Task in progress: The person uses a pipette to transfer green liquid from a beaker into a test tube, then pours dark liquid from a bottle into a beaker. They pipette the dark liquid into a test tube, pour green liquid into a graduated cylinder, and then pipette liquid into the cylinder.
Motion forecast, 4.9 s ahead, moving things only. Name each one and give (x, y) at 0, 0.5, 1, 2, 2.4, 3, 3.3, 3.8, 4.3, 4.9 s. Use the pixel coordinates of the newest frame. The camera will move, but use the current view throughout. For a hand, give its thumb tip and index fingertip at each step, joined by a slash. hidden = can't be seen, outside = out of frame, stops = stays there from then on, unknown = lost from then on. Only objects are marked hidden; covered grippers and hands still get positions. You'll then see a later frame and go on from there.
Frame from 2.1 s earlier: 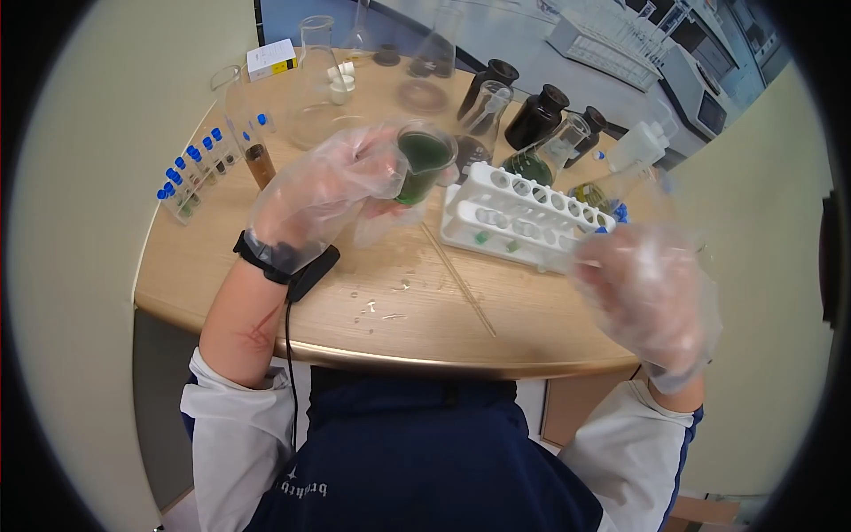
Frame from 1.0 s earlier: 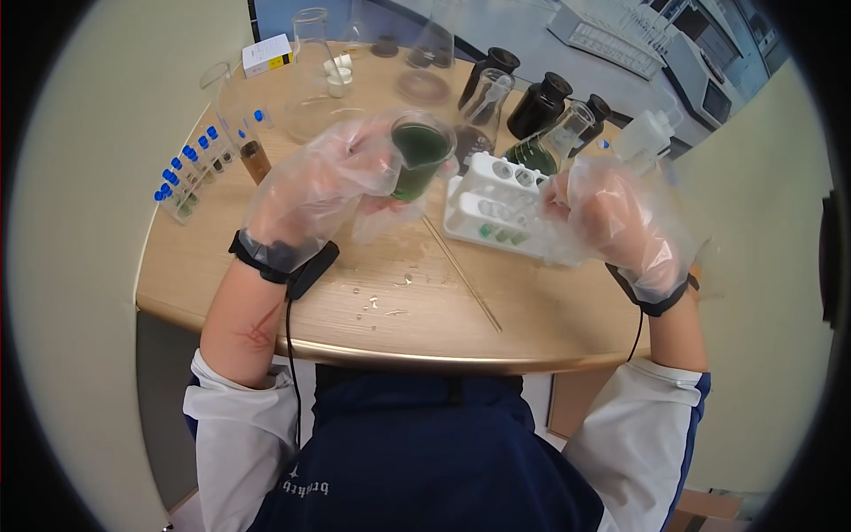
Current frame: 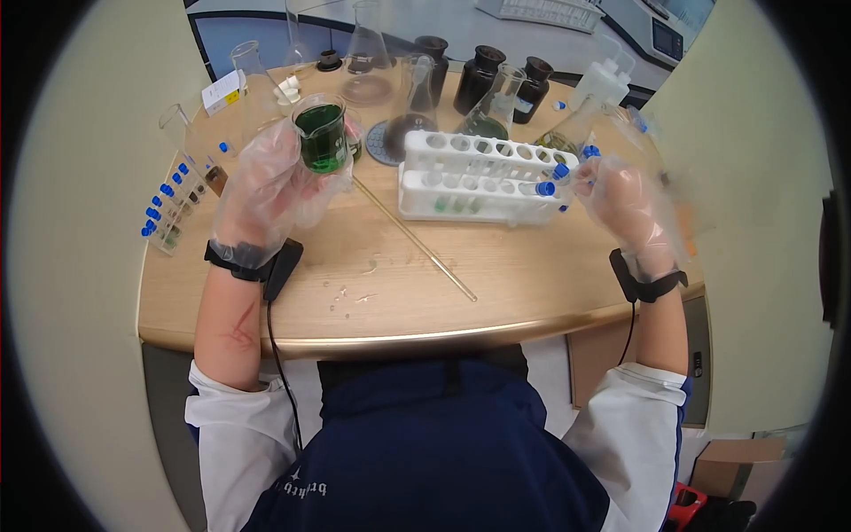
small glass beaker of dark green liquid: (322, 136) (323, 131) (324, 132) (324, 131) (321, 134) (324, 133) (320, 131) (295, 114) (274, 101) (285, 102)
clear plastic pipette: (565, 180) (562, 176) (599, 120) (554, 125) hidden hidden hidden hidden (415, 46) (403, 65)
left hand: (287, 134)/(342, 122) (289, 122)/(338, 109) (290, 127)/(341, 107) (293, 124)/(340, 115) (290, 123)/(341, 116) (291, 124)/(342, 113) (289, 122)/(336, 110) (262, 107)/(316, 94) (258, 102)/(289, 79) (263, 110)/(296, 90)
right hand: (582, 182)/(588, 173) (581, 168)/(586, 166) (626, 102)/(626, 96) (459, 184)/(458, 180) (447, 168)/(457, 161) (455, 150)/(451, 135) (493, 110)/(502, 95) (524, 55)/(516, 41) (380, 143)/(393, 133) (372, 154)/(381, 152)

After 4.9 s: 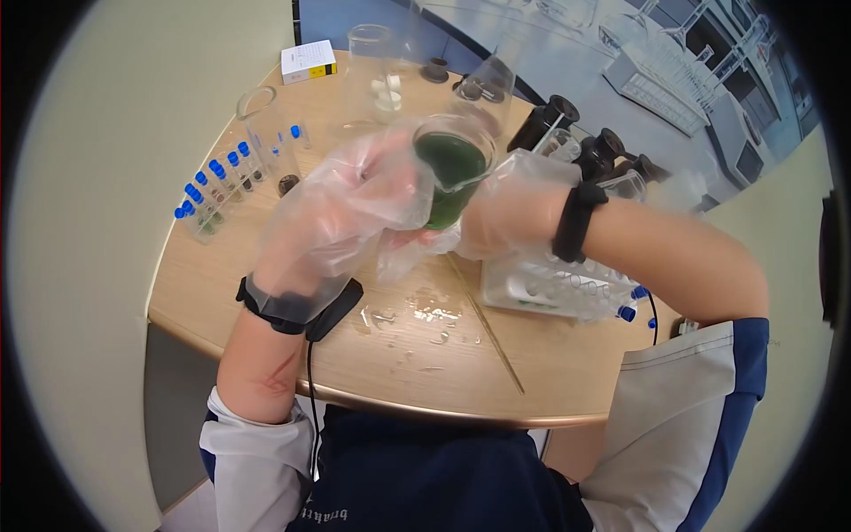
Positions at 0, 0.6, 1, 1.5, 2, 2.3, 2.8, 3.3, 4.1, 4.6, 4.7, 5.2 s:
small glass beaker of dark green liquid: (449, 173) (430, 177) (445, 188) (455, 191) (456, 194) (457, 195) (456, 191) (450, 185) (460, 194) stops
clear plastic pipette: (547, 138) (630, 164) (679, 184) (728, 210) (745, 227) (725, 239) (693, 182) (688, 178) (626, 198) stops
small clear test tube: hidden (469, 195) (634, 305) (595, 297) (597, 301) (591, 306) stops
left hand: (425, 182)/(459, 151) (375, 139)/(451, 173) (411, 155)/(461, 179) (426, 171)/(473, 172) (427, 187)/(468, 181) (433, 197)/(469, 181) (431, 184)/(466, 168) (438, 179)/(461, 161) (437, 179)/(471, 174) (440, 167)/(474, 175) stops
right hand: (480, 224)/(489, 224) (549, 208)/(549, 201) (677, 305)/(678, 287) (633, 321)/(639, 315) (644, 314)/(642, 300) (736, 240)/(729, 221) (747, 145)/(739, 134) (738, 135)/(733, 125) (645, 176)/(643, 169) (651, 185)/(656, 183) (649, 185)/(655, 184) (655, 183)/(656, 177)

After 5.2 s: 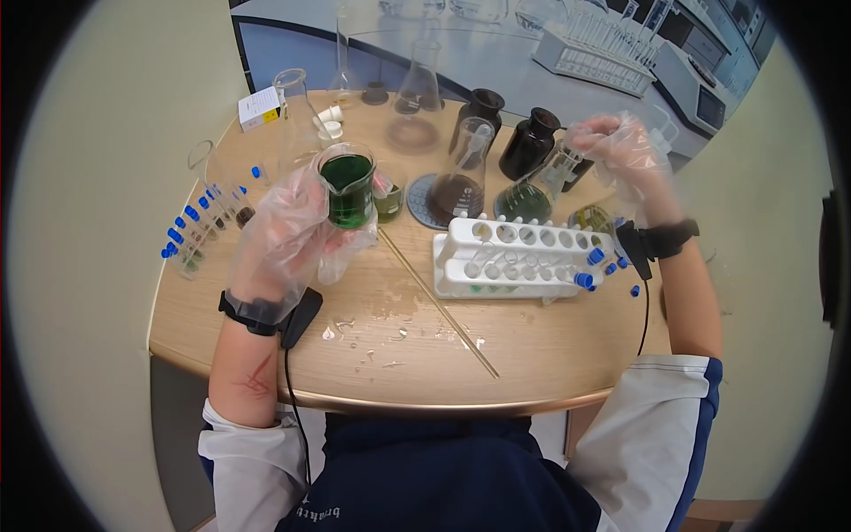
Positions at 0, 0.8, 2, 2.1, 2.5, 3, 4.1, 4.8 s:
clear plastic pipette: (553, 160) (650, 242) (634, 246) (635, 247) (638, 243) (653, 228) (560, 99) (547, 115)
left hand: (311, 171)/(369, 173) (322, 177)/(368, 175) (326, 181)/(375, 175) (328, 181)/(374, 176) (325, 189)/(376, 180) (327, 186)/(377, 179) (330, 184)/(374, 165) (334, 187)/(377, 172)
right hand: (578, 139)/(581, 134) (718, 239)/(724, 227) (683, 217)/(687, 217) (683, 213)/(687, 213) (689, 204)/(700, 212) (714, 184)/(711, 187) (563, 81)/(570, 92) (550, 105)/(563, 111)

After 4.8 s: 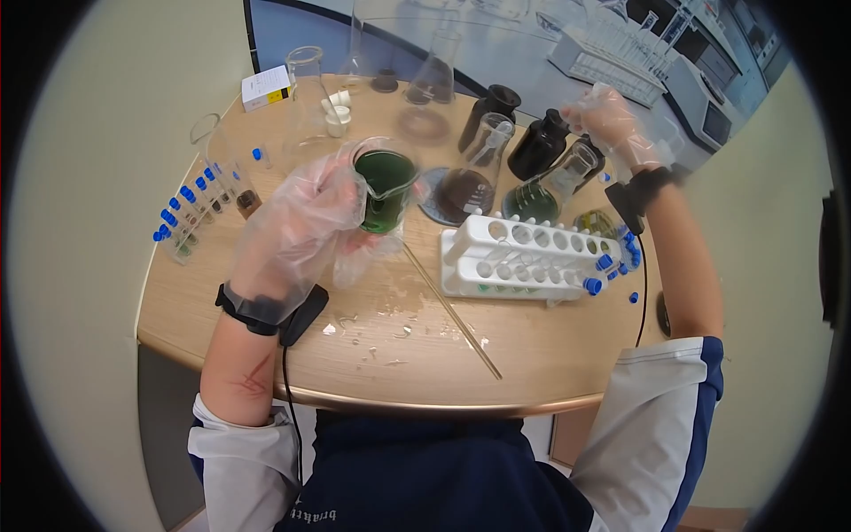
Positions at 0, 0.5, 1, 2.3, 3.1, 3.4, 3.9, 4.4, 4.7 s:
small glass beaker of dark green liquid: (383, 188) (384, 184) (386, 190) (385, 189) (406, 206) (403, 204) (402, 197) stops
clear plastic pipette: (565, 118) (595, 112) (679, 179) (575, 226) (633, 292) (655, 239) (625, 225) (643, 212) (618, 191)
small clear test tube: (480, 271) (480, 271) (480, 271) (480, 271) (480, 271) (473, 283) (471, 289) (481, 296) (472, 295)
left hand: (361, 173)/(403, 161) (358, 176)/(401, 155) (362, 177)/(412, 162) (351, 170)/(408, 172) (374, 193)/(418, 177) (370, 183)/(419, 172) stops
right hand: (569, 108)/(581, 115) (622, 100)/(625, 102) (757, 166)/(745, 164) (607, 198)/(618, 212) (614, 309)/(615, 297) (530, 267)/(538, 255) (511, 259)/(526, 256) (531, 261)/(543, 253) (507, 253)/(520, 247)

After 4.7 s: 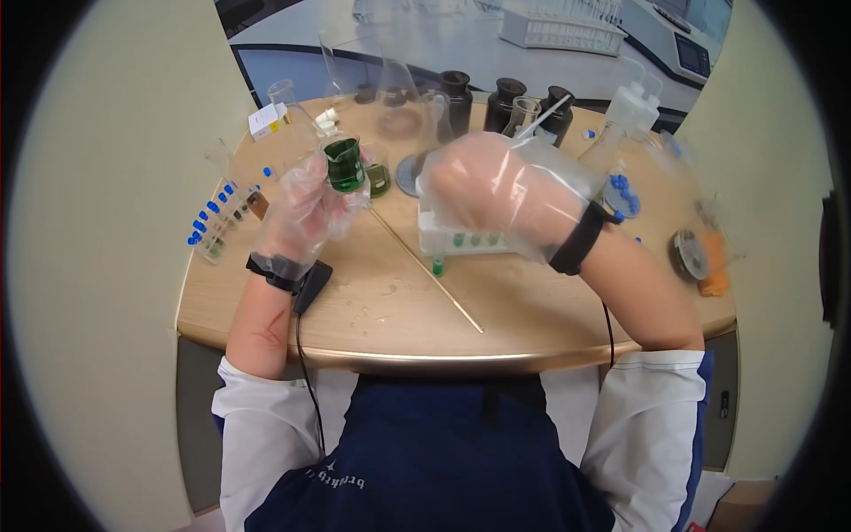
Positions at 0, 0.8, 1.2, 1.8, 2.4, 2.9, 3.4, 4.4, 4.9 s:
small glass beaker of dark green liquid: (344, 164) (338, 162) (337, 159) (333, 155) (339, 159) (360, 181) (384, 204) (411, 227) (407, 225)
clear plastic pipette: (539, 121) (531, 113) hidden hidden (593, 200) (582, 177) (548, 118) (468, 164) (440, 157)
small clear test tube: (443, 247) (442, 231) (442, 223) stops
left hand: (313, 153)/(358, 149) (306, 150)/(352, 145) (306, 148)/(350, 143) (307, 149)/(341, 134) (309, 145)/(352, 144) (324, 158)/(380, 178) (350, 202)/(405, 189) (398, 246)/(421, 227) (391, 232)/(427, 217)
right hand: (449, 196)/(461, 190) (448, 194)/(460, 184) (522, 149)/(524, 131) (598, 222)/(601, 201) (590, 204)/(593, 203) (629, 181)/(633, 155) (761, 157)/outside (530, 87)/(522, 79) (493, 87)/(482, 88)

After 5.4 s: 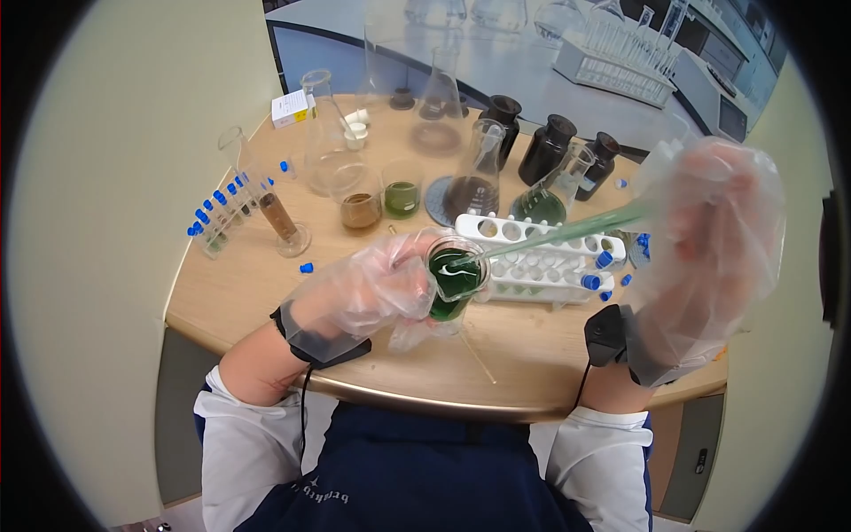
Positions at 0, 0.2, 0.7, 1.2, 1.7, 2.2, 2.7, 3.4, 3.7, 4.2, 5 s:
small glass beaker of dark green liquid: (453, 277) (448, 275) (436, 272) (433, 277) (435, 277) (439, 273) (437, 269) (418, 234) (416, 225) stops
clear plastic pipette: (585, 226) (690, 228) (700, 265) (673, 258) (662, 254) (657, 246) (679, 244) (685, 238) (682, 224) (690, 215) (686, 215)
left hand: (434, 289)/(469, 259) (426, 287)/(462, 272) (434, 244)/(447, 272) (437, 252)/(444, 279) (438, 268)/(452, 271) (426, 248)/(443, 272) (417, 247)/(444, 268) (384, 203)/(430, 226) (381, 194)/(433, 217) (380, 189)/(434, 212) (380, 197)/(436, 214)
right hand: (727, 188)/(704, 146) (786, 208)/(762, 178) (755, 256)/(748, 248) (724, 240)/(718, 238) (711, 225)/(711, 237) (704, 221)/(706, 228) (730, 220)/(725, 210) (752, 238)/(739, 229) (742, 239)/(728, 227) (733, 233)/(720, 225) (726, 229)/(714, 222)

